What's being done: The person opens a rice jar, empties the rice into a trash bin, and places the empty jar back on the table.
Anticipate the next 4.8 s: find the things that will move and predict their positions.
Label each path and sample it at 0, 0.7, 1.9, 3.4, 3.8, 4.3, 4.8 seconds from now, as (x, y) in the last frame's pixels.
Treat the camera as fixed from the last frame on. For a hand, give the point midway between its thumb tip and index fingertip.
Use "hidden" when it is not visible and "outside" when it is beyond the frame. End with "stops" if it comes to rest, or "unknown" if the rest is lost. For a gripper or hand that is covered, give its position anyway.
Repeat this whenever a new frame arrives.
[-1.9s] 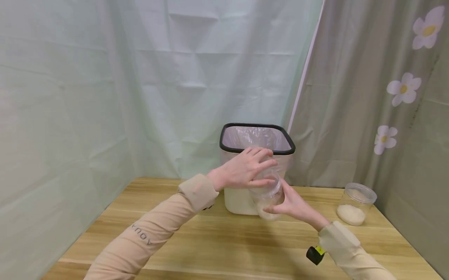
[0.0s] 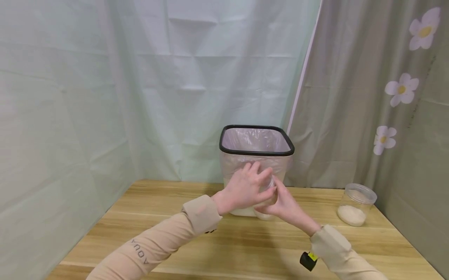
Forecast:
left hand: (265, 182) (260, 178) (273, 188) (269, 187) (267, 185) (266, 184) (262, 181)

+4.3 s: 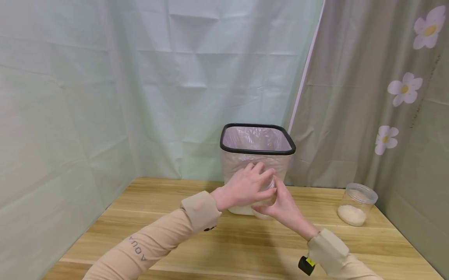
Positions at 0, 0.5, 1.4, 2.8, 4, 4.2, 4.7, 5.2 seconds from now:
left hand: (267, 183) (263, 180) (269, 187) (267, 199) (268, 191) (268, 189) (267, 187) (263, 187)

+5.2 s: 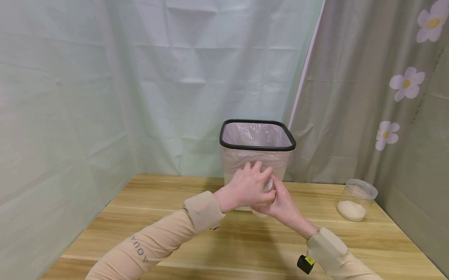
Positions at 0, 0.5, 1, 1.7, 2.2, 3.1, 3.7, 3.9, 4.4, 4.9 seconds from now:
left hand: (263, 184) (263, 183) (269, 185) (270, 192) (268, 186) (264, 181) (263, 181) (266, 181) (270, 200) (270, 199)

